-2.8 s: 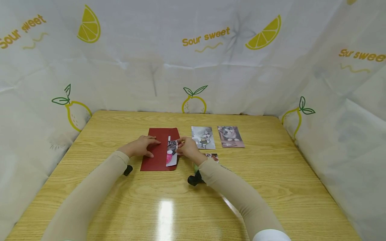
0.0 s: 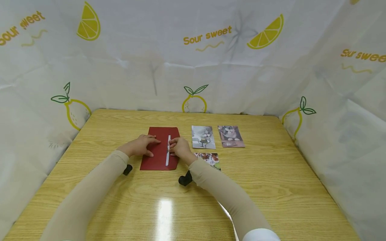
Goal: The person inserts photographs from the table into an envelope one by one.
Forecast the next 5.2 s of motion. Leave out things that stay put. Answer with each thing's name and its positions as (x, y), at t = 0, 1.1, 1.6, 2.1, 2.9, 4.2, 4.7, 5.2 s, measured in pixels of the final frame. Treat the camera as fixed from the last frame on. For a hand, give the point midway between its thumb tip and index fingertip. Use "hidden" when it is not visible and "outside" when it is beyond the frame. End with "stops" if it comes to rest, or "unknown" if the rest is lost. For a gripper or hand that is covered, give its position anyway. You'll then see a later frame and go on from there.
tiger cub photo with green background: (210, 161) (210, 161) (210, 161) (210, 161) (210, 161) (208, 170) (207, 168) (208, 166)
right hand: (172, 147) (171, 145) (181, 136) (209, 144) (222, 155) (222, 159) (223, 158) (225, 152)

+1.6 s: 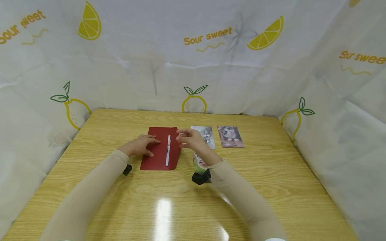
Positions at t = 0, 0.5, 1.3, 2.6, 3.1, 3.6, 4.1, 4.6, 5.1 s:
tiger cub photo with green background: (201, 165) (201, 165) (201, 165) (210, 169) (209, 167) (210, 165) (205, 152) (193, 142) (180, 144)
right hand: (181, 136) (209, 144) (221, 155) (221, 160) (223, 158) (225, 152) (223, 141) (211, 132) (199, 135)

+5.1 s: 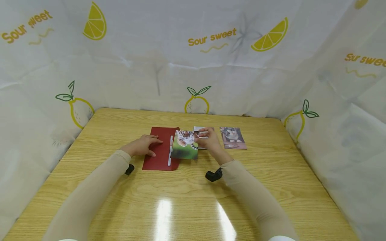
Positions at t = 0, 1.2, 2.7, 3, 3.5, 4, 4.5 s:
tiger cub photo with green background: (185, 145) (183, 147) (184, 148) (184, 148) (183, 150) (181, 152) (179, 153)
right hand: (202, 135) (197, 137) (199, 137) (198, 139) (198, 141) (194, 142) (191, 142)

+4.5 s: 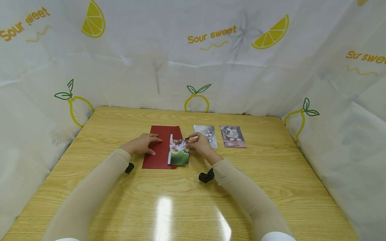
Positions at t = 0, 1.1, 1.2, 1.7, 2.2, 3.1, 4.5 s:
right hand: (191, 141) (187, 141) (186, 141) (184, 142) (183, 143) (181, 143) (179, 144)

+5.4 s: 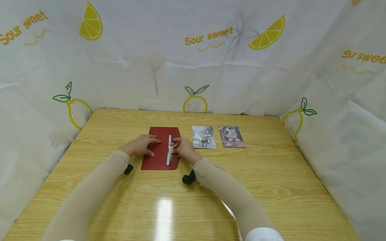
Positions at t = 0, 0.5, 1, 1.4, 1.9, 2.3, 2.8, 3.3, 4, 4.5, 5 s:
right hand: (176, 145) (176, 146) (176, 145) (175, 145) (183, 136) (222, 127) (247, 133) (246, 139) (244, 141) (246, 139) (249, 136)

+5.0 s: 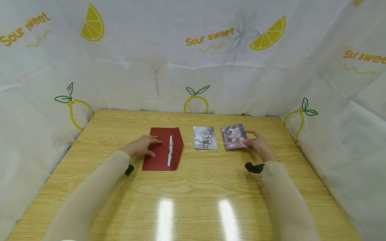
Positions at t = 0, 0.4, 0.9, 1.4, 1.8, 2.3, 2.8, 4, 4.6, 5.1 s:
pink-toned kitten photo: (235, 136) (229, 131) (210, 128) (190, 140) (187, 144) (184, 146) (183, 147) (179, 149) stops
right hand: (250, 136) (243, 134) (225, 135) (205, 144) (199, 147) (196, 150) (195, 151) (189, 152) (185, 153) (188, 150)

